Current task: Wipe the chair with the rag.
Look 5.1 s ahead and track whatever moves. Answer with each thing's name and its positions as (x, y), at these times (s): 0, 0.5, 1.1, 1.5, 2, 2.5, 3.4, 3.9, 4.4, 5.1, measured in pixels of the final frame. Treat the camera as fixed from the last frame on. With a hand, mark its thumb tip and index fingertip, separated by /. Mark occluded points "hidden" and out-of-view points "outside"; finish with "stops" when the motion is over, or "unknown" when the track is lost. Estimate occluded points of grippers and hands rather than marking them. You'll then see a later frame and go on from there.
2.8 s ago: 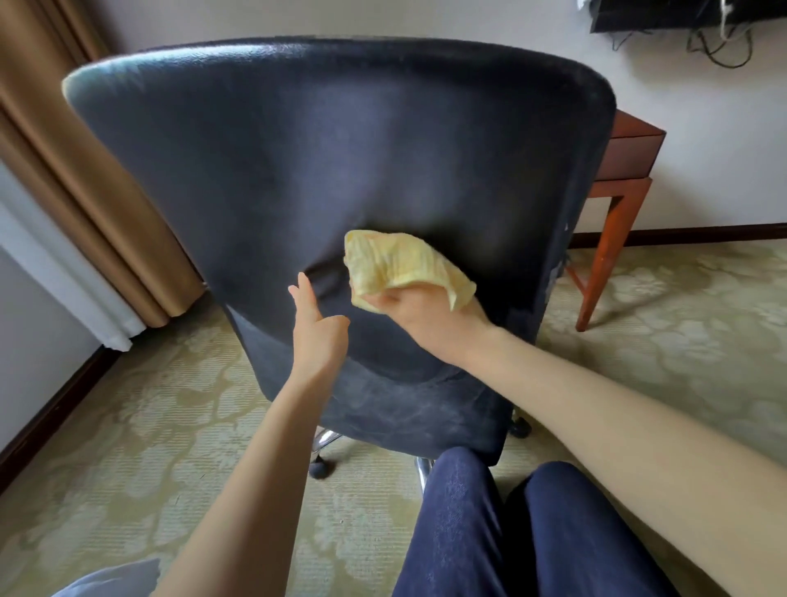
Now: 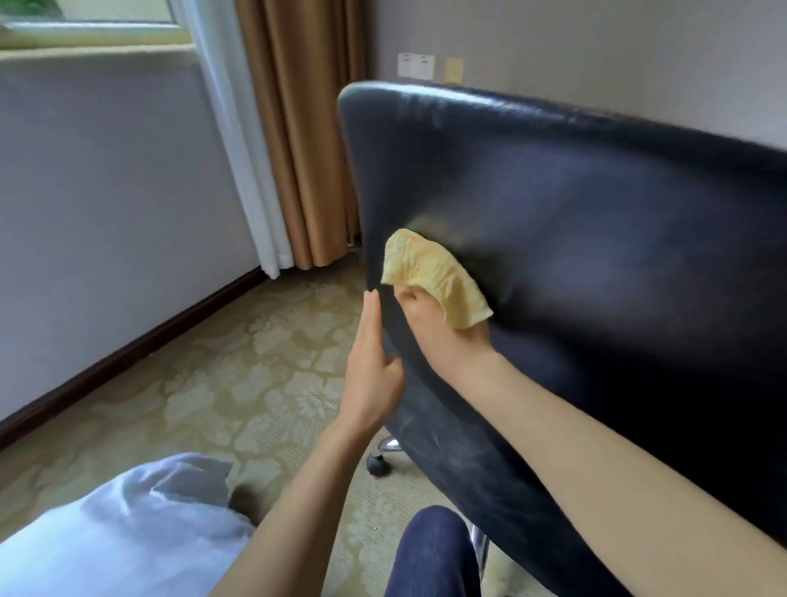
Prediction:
yellow rag: (433, 273) (376, 269) (436, 375) (369, 275) (393, 347) (396, 349) (429, 384) (491, 415) (488, 411) (487, 455)
black leather swivel chair: (566, 320) (526, 284) (564, 296) (552, 272) (560, 290) (560, 290) (560, 290) (580, 295) (568, 298) (569, 308)
left hand: (384, 362)/(370, 289) (327, 393)/(314, 343) (349, 408)/(339, 365) (363, 391)/(340, 356) (404, 430)/(348, 374) (386, 424)/(336, 367) (402, 431)/(364, 372) (449, 394)/(433, 345) (468, 396)/(453, 334) (447, 409)/(464, 338)
right hand: (391, 309)/(400, 278) (367, 298)/(364, 278) (411, 407)/(421, 393) (374, 307)/(357, 292) (398, 380)/(386, 369) (396, 383)/(389, 393) (455, 427)/(431, 404) (512, 465)/(494, 441) (464, 445)/(448, 421) (496, 480)/(483, 460)

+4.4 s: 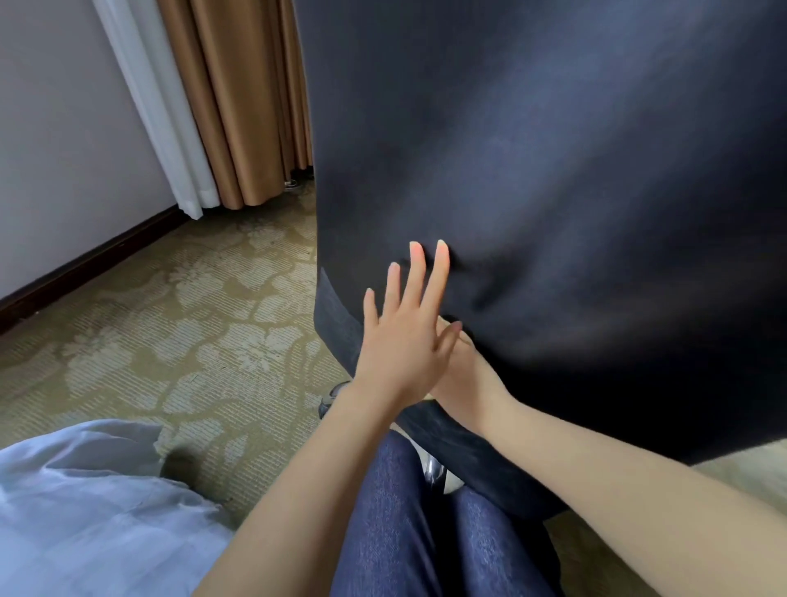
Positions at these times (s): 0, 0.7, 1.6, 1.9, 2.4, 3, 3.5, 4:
yellow rag: (465, 338) (466, 384) (563, 457) (507, 367) (408, 372) (533, 473) (440, 413) (505, 487)
black leather swivel chair: (535, 228) (538, 241) (541, 242) (539, 249) (513, 269) (524, 287) (522, 301) (523, 293)
left hand: (453, 317)/(439, 241) (428, 334)/(451, 246) (399, 337)/(441, 254) (392, 336)/(448, 257) (381, 330)/(438, 262) (408, 398)/(472, 340) (415, 401)/(477, 355) (420, 410)/(474, 351)
right hand: (439, 376)/(420, 352) (478, 409)/(461, 390) (616, 487)/(584, 470) (529, 398)/(506, 386) (404, 383)/(395, 363) (575, 492)/(545, 472) (450, 424)/(430, 390) (530, 517)/(500, 494)

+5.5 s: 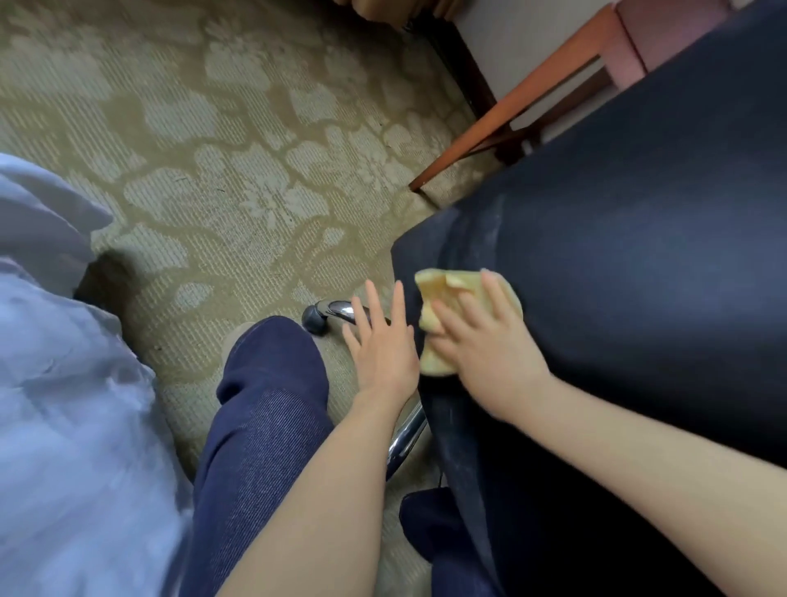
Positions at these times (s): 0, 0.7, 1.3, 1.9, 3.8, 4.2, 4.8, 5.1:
yellow rag: (448, 302) (484, 201) (434, 253) (489, 293) (488, 459) (480, 488) (468, 523) outside
black leather swivel chair: (615, 314) (606, 328) (592, 305) (626, 311) (655, 381) (683, 386) (760, 475) outside
left hand: (403, 326)/(391, 278) (405, 345)/(406, 307) (403, 346)/(419, 323) (394, 307)/(385, 248) (483, 362)/(451, 306) (514, 383)/(508, 319) (515, 414)/(528, 341) (592, 469)/(603, 382)
right hand: (440, 356)/(422, 326) (479, 247)/(464, 217) (421, 308)/(410, 282) (495, 323)/(475, 296) (480, 499)/(467, 446) (450, 392)/(455, 345) (484, 566)/(460, 526) outside

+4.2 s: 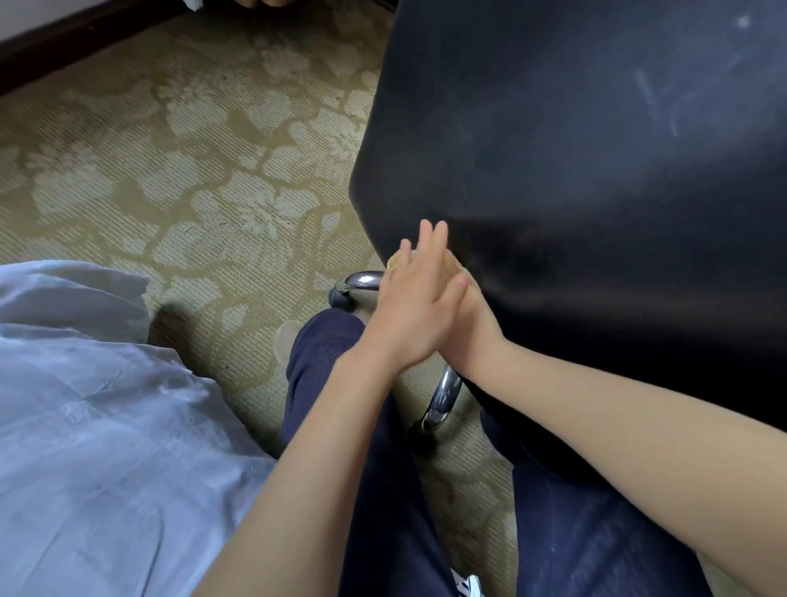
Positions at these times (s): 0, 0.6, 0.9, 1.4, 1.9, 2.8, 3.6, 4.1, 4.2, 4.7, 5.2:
yellow rag: (487, 380) (500, 417) (624, 438) outside (587, 395) hidden (682, 405) hidden hidden hidden hidden
black leather swivel chair: (572, 203) (664, 250) outside outside outside outside hidden hidden hidden hidden hidden
left hand: (457, 272)/(438, 218) (468, 299)/(461, 229) (534, 318)/(519, 235) (611, 285)/outside outside outside unknown
right hand: (426, 306)/(403, 261) (525, 449)/(494, 422) (673, 479)/(654, 440) outside/(756, 280) (602, 421)/(588, 396) unknown

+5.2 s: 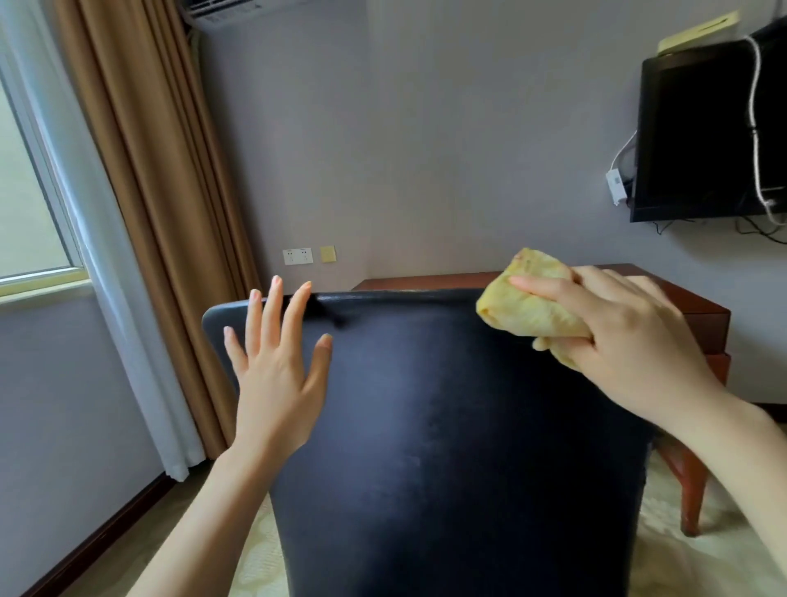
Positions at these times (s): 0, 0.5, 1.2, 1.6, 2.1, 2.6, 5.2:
yellow rag: (531, 303) (654, 278) (370, 339) (481, 303) (348, 400) (293, 487) (430, 433)
black leather swivel chair: (449, 443) (471, 453) (491, 490) (484, 482) (461, 444) (425, 448) (437, 409)
left hand: (322, 332)/(303, 284) (299, 336)/(319, 305) (364, 413)/(376, 369) (328, 484)/(367, 433) (294, 534)/(317, 486) (252, 572)/(266, 521) (354, 423)/(354, 415)
right hand: (544, 343)/(519, 281) (613, 287)/(630, 246) (360, 403)/(327, 360) (434, 333)/(443, 279) (328, 447)/(305, 428) (293, 543)/(298, 530) (431, 477)/(404, 453)

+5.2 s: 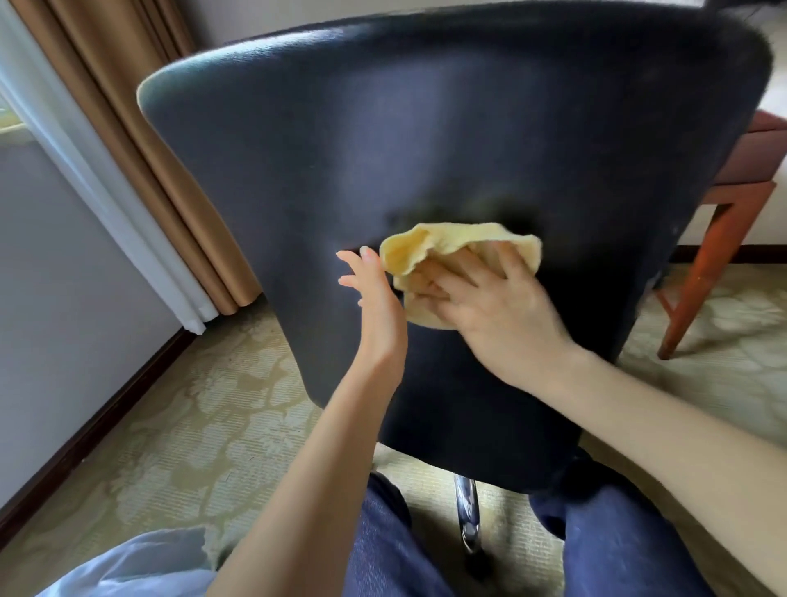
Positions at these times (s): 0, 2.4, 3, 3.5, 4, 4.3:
yellow rag: (449, 256) (447, 372) (446, 427) (446, 463) (434, 460) (437, 497)
black leather swivel chair: (455, 234) (441, 313) (434, 329) (428, 340) (438, 333) (432, 337)
left hand: (359, 247)/(358, 246) (325, 257)/(340, 250) unknown
right hand: (450, 300)/(417, 280) (462, 393)/(426, 394) unknown

